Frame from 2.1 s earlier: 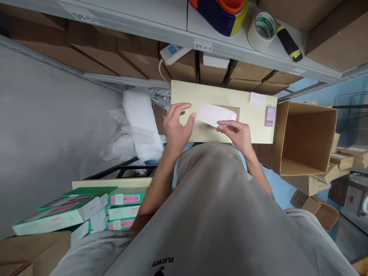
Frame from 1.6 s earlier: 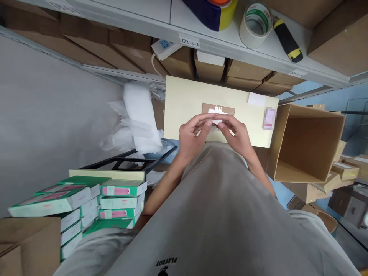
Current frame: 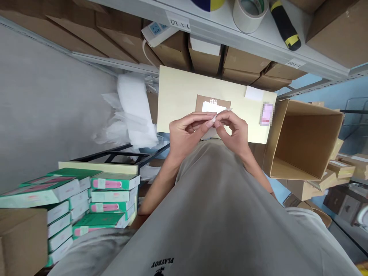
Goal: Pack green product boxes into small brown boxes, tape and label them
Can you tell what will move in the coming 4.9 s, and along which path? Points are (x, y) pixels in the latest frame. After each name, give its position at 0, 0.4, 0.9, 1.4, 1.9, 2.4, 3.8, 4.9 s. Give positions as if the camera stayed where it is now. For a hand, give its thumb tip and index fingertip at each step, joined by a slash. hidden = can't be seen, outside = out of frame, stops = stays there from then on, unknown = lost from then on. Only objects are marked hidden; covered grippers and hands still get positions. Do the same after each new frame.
white adhesive label: (213, 123) (204, 125) (146, 111) (83, 127) (137, 104) (197, 117) (210, 123) (213, 113)
white label backing paper: hidden hidden (172, 111) (115, 70) hidden hidden hidden hidden
left hand: (218, 122)/(213, 119) (205, 124)/(202, 123) (128, 111)/(131, 118) (66, 129)/(78, 135) (120, 118)/(127, 114) (183, 128)/(190, 125) (202, 120)/(199, 121) (204, 111)/(201, 111)
right hand: (211, 121)/(211, 124) (200, 126)/(203, 129) (186, 119)/(189, 118) (119, 83)/(128, 86) (137, 81)/(156, 94) (204, 105)/(206, 106) (221, 132)/(220, 133) (221, 113)/(225, 116)

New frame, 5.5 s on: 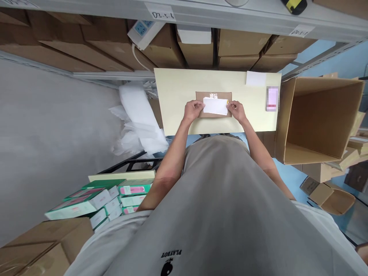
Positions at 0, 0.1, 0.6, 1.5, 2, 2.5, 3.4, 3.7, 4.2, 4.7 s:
left hand: (204, 106)/(203, 107) (204, 106)/(203, 107) (203, 106)/(203, 107) (211, 111)/(203, 107) (209, 103)/(203, 106) (215, 107)/(216, 100) (215, 112)/(212, 99) (213, 116)/(210, 102) (207, 120)/(199, 104) (203, 116)/(199, 107)
right hand: (224, 104)/(228, 108) (223, 104)/(228, 108) (224, 104)/(227, 108) (219, 107)/(226, 107) (224, 100)/(227, 107) (220, 105)/(219, 100) (216, 110)/(214, 100) (221, 113)/(219, 102) (225, 122)/(231, 109) (226, 116)/(227, 111)

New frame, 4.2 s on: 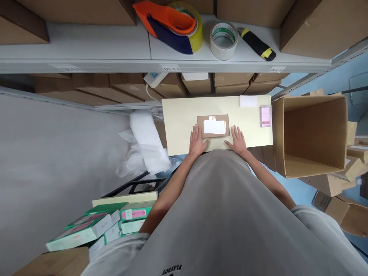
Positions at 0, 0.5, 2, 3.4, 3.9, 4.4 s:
white adhesive label: (215, 127) (214, 122) (256, 140) (280, 126) (272, 117) (289, 113)
small brown cardboard box: (213, 126) (213, 124) (258, 139) (281, 126) (272, 117) (289, 113)
left hand: (208, 139)/(200, 126) (204, 136)/(200, 128) (240, 137)/(241, 135) (279, 125)/(279, 121) (271, 121)/(271, 121) (288, 128)/(287, 128)
right hand: (224, 140)/(229, 128) (224, 134)/(225, 129) (272, 145)/(269, 145) (279, 132)/(276, 133) (270, 124)/(266, 125) unknown

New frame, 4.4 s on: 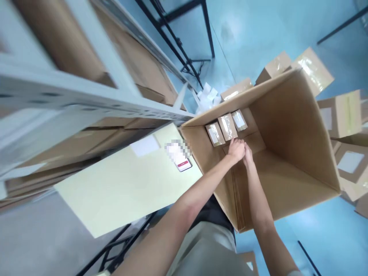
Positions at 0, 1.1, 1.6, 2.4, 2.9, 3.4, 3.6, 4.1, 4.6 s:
left hand: (242, 146)/(244, 144) outside outside outside outside outside outside outside outside

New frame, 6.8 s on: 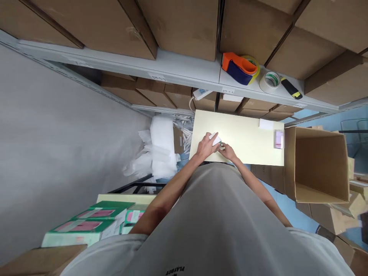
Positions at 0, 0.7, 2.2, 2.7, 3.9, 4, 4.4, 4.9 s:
green and pink product box: (216, 142) (201, 133) (223, 122) (221, 124) (225, 128) (226, 128) (228, 132) (223, 126)
left hand: (218, 144)/(216, 133) (207, 113)/(206, 113) (219, 141)/(211, 136) (221, 145)/(210, 135) (225, 146)/(214, 143) (226, 146)/(215, 143) (222, 148)/(216, 143) (224, 145)/(213, 135)
right hand: (219, 150)/(218, 144) (206, 150)/(211, 136) (223, 109)/(225, 106) (226, 110)/(220, 105) (224, 114)/(227, 107) (223, 114)/(228, 107) (228, 117)/(228, 112) (221, 116)/(228, 106)

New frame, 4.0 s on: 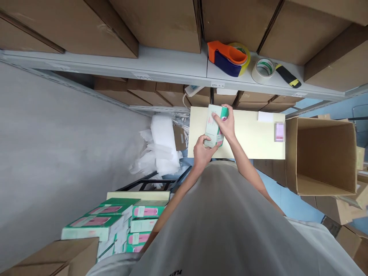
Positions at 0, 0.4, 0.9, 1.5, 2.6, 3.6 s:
left hand: (219, 144)/(208, 141) (214, 147)/(210, 141) (217, 142)/(207, 133) (213, 145)/(209, 136) (214, 144)/(212, 136) (212, 143)/(207, 134)

